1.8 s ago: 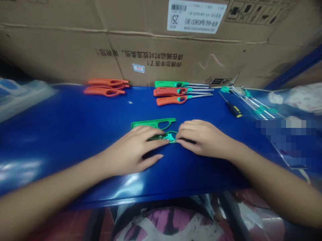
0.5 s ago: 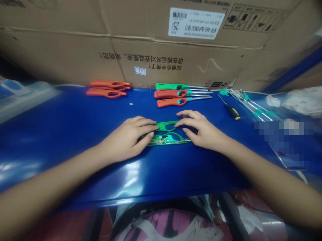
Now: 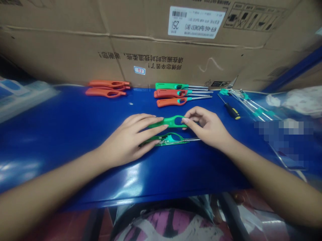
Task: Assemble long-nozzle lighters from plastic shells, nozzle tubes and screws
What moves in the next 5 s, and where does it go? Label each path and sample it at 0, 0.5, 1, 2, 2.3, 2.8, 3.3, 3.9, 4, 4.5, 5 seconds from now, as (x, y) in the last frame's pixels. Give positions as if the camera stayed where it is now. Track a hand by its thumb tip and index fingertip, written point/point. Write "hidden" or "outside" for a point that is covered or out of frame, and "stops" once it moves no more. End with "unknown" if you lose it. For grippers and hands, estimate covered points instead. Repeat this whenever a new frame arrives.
green lighter shell half: (165, 123) (167, 136) (164, 138) (162, 139) (162, 138) (163, 137) (164, 136) (163, 146) (163, 147) (161, 139) (164, 135)
green lighter body with metal nozzle: (165, 141) (165, 141) (164, 142) (163, 142) (164, 141) (164, 139) (165, 137) (165, 147) (165, 147) (164, 139) (167, 135)
left hand: (156, 141)/(167, 128) (156, 143)/(166, 135) (153, 146)/(164, 138) (153, 146)/(158, 140) (153, 146)/(158, 139) (157, 145)/(160, 139) (160, 134)/(160, 139) (162, 155)/(165, 144) (163, 156)/(165, 146) (159, 149)/(162, 141) (156, 141)/(162, 135)
right hand: (182, 120)/(186, 121) (176, 142)/(171, 130) (173, 144)/(169, 134) (172, 145)/(167, 135) (171, 144)/(166, 133) (177, 140)/(177, 139) (175, 141)/(172, 132) (174, 152)/(166, 141) (174, 152)/(167, 144) (181, 143)/(178, 138) (182, 141)/(180, 131)

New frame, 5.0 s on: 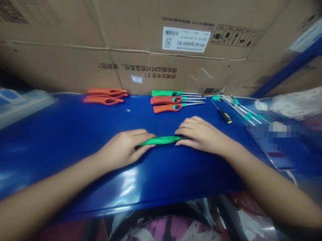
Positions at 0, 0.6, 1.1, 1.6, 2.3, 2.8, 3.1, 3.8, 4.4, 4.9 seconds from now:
green lighter shell half: (160, 140) (152, 128) (157, 137) (154, 140) (154, 139) (158, 138) (157, 139) (164, 141) (162, 147) (167, 144)
green lighter body with metal nozzle: (163, 140) (157, 128) (159, 137) (158, 139) (158, 138) (161, 138) (160, 138) (166, 141) (164, 146) (169, 144)
left hand: (153, 146)/(158, 140) (148, 135)/(151, 130) (151, 143)/(157, 136) (151, 147)/(154, 143) (156, 147)/(154, 148) (156, 146)/(160, 135) (156, 146)/(153, 138) (156, 148)/(158, 142) (157, 155)/(162, 148) (155, 150)/(162, 138)
right hand: (177, 145)/(176, 136) (193, 121)/(192, 120) (177, 137)/(171, 134) (178, 137)/(176, 134) (179, 139)/(176, 136) (176, 138)/(174, 136) (179, 141)/(174, 138) (178, 142)/(182, 143) (170, 152)/(175, 148) (176, 143)/(180, 143)

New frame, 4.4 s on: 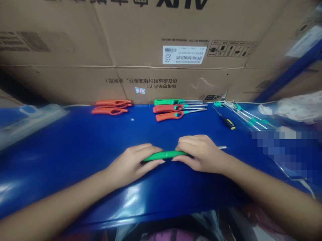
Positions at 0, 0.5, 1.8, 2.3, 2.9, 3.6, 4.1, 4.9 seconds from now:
black and yellow screwdriver: (227, 123) (227, 123) (227, 106) (143, 132) (140, 131) (142, 130) (143, 131) (158, 115)
small silver screw: (132, 119) (132, 119) (132, 119) (132, 119) (132, 119) (132, 119) (132, 119) (145, 114)
left hand: (161, 164)/(166, 156) (159, 159)/(166, 146) (160, 162)/(164, 149) (160, 166)/(162, 153) (159, 167)/(162, 153) (159, 166)/(162, 154) (159, 166)/(162, 153) (165, 175)/(166, 154)
right hand: (174, 160)/(179, 157) (179, 151)/(184, 151) (221, 110)/(225, 109) (150, 131)/(150, 132) (146, 130)/(146, 130) (147, 129)/(146, 128) (147, 129)/(146, 128) (164, 112)/(169, 109)

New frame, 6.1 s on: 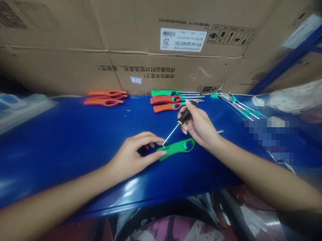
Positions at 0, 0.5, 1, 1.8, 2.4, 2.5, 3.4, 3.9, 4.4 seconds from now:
black and yellow screwdriver: (185, 116) (184, 117) (186, 118) (189, 124) (182, 126) (180, 126) (180, 126) (196, 115) (191, 117)
small silver screw: (164, 146) (161, 147) (162, 151) (163, 154) hidden hidden hidden hidden hidden
left hand: (165, 153)/(167, 143) (164, 150)/(165, 149) (164, 154)/(164, 154) (165, 157)/(164, 159) (167, 166)/(168, 165) (168, 167)/(168, 165) (164, 162)/(170, 147) (163, 154)/(163, 151) (164, 161)/(168, 147)
right hand: (187, 96)/(182, 112) (186, 98)/(181, 113) (186, 102)/(181, 116) (179, 129)/(185, 109) (173, 142)/(182, 108) (171, 142)/(179, 107) (172, 140)/(182, 110) (184, 128)/(204, 95) (181, 131)/(199, 98)

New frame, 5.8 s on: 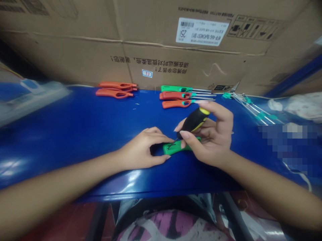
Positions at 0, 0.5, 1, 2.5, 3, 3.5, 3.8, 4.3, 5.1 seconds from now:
green lighter body with metal nozzle: (179, 146) (181, 146) (181, 146) (186, 145) (196, 137) stops
black and yellow screwdriver: (194, 121) (192, 120) (189, 119) (183, 122) (208, 115) (211, 114) (215, 112) (208, 110) (213, 122)
left hand: (169, 156)/(176, 144) (169, 156)/(176, 143) (170, 157)/(176, 143) (173, 156)/(181, 144) (187, 145)/(193, 137) stops
right hand: (182, 138)/(199, 105) (181, 135)/(198, 102) (184, 134)/(191, 97) (190, 121)/(172, 108) (196, 118)/(192, 103) (215, 111)/(202, 99) (206, 114)/(200, 103) (211, 110)/(197, 96) (216, 110)/(199, 104)

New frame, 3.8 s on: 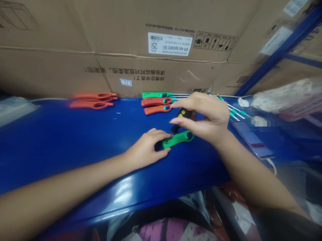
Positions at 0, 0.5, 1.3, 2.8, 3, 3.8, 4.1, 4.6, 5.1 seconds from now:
black and yellow screwdriver: (181, 117) (176, 116) (181, 127) (173, 115) (177, 113) (179, 114) (180, 116) (174, 119) (174, 117)
right hand: (174, 120)/(168, 110) (178, 116)/(165, 104) (182, 115)/(167, 112) (177, 112)/(162, 101) (171, 114)/(168, 103) (170, 120)/(165, 106) (171, 121)/(164, 105) (176, 118)/(162, 104) (176, 116)/(161, 102)

